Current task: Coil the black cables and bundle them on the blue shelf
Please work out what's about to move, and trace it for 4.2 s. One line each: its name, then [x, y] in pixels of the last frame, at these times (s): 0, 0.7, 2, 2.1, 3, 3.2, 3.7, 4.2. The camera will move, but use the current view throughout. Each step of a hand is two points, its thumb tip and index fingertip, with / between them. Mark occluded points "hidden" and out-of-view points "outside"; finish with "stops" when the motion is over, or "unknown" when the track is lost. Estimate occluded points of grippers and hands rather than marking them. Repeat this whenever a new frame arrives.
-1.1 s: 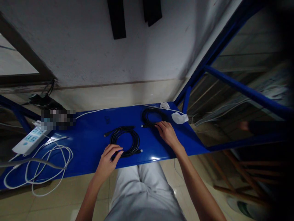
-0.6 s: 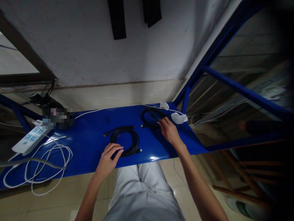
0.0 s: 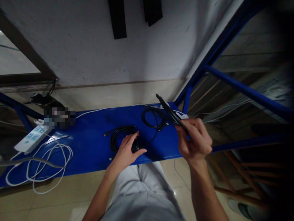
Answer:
coiled black cable: [175, 118] [147, 135] [123, 138] [123, 138] stops
black twist tie: hidden hidden hidden hidden [108, 123] [107, 123] [123, 120] [125, 120]
left hand: [144, 149]/[140, 132] [149, 152]/[161, 146] [111, 146]/[118, 140] [112, 149]/[118, 142] [110, 124]/[111, 122] [109, 123]/[110, 122] [122, 121]/[123, 120] [125, 122]/[125, 118]
right hand: [176, 126]/[174, 122] [158, 140]/[153, 137] [126, 147]/[120, 142] [128, 148]/[121, 145] [127, 155]/[125, 149] [127, 156]/[125, 147] [123, 120]/[122, 119] [127, 120]/[127, 120]

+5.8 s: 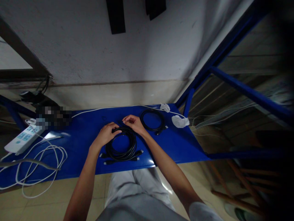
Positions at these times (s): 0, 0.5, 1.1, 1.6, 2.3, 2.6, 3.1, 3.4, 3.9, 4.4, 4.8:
black twist tie: [122, 121] [121, 123] [123, 122] [123, 122] [122, 126] [123, 126] [122, 125] [122, 125] [122, 126] stops
right hand: [123, 122]/[126, 122] [122, 123]/[125, 124] [124, 121]/[126, 121] [124, 122]/[125, 121] [124, 126]/[123, 125] [123, 127]/[124, 126] [123, 127]/[124, 126] [123, 126]/[123, 125] [124, 126]/[122, 123] [123, 127]/[122, 126] [123, 129]/[123, 129]

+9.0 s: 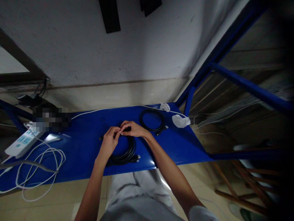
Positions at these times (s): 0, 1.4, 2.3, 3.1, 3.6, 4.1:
small coiled black cable: [152, 121] [152, 121] [133, 114] [134, 113] [133, 113] [130, 117]
black twist tie: [103, 120] hidden [106, 123] [105, 120] [122, 116] [126, 123]
left hand: [120, 131]/[121, 131] [107, 123]/[109, 118] [106, 124]/[108, 123] [105, 120]/[104, 118] [120, 116]/[124, 115] [128, 123]/[128, 120]
right hand: [121, 134]/[121, 133] [152, 134]/[151, 128] [128, 124]/[129, 122] [129, 123]/[131, 120] [128, 123]/[130, 120] [126, 124]/[129, 121]

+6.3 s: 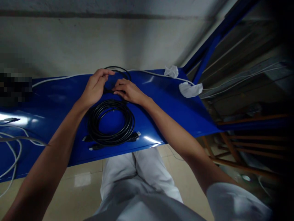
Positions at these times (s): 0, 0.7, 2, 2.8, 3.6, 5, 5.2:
small coiled black cable: [116, 79] [121, 76] stops
black twist tie: [113, 90] [120, 81] [122, 79] [125, 78] [121, 79] stops
right hand: [113, 93]/[112, 93] [116, 88]/[118, 81] [122, 77]/[122, 80] [129, 69]/[126, 74] [118, 78]/[123, 76] [120, 77]/[123, 76] [121, 77]/[123, 76]

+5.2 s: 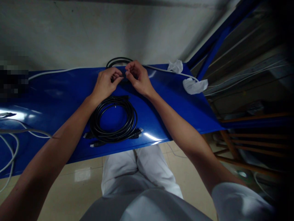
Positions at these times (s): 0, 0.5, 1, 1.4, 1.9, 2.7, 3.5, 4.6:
small coiled black cable: [122, 69] [122, 69] [122, 69] [122, 69] [121, 69] [118, 71] [116, 71] [111, 63]
black twist tie: [124, 74] [124, 75] [124, 72] [124, 69] [123, 72] [124, 72] [120, 75] [118, 73]
left hand: [124, 78]/[122, 76] [126, 79]/[124, 74] [125, 75]/[124, 75] [123, 74]/[122, 73] [122, 76]/[122, 78] [123, 78]/[118, 76] [124, 80]/[119, 76] [116, 70]/[111, 74]
right hand: [123, 71]/[125, 70] [121, 72]/[124, 73] [124, 70]/[124, 71] [126, 69]/[126, 68] [122, 73]/[124, 71] [122, 69]/[124, 67] [118, 71]/[121, 73] [115, 75]/[120, 72]

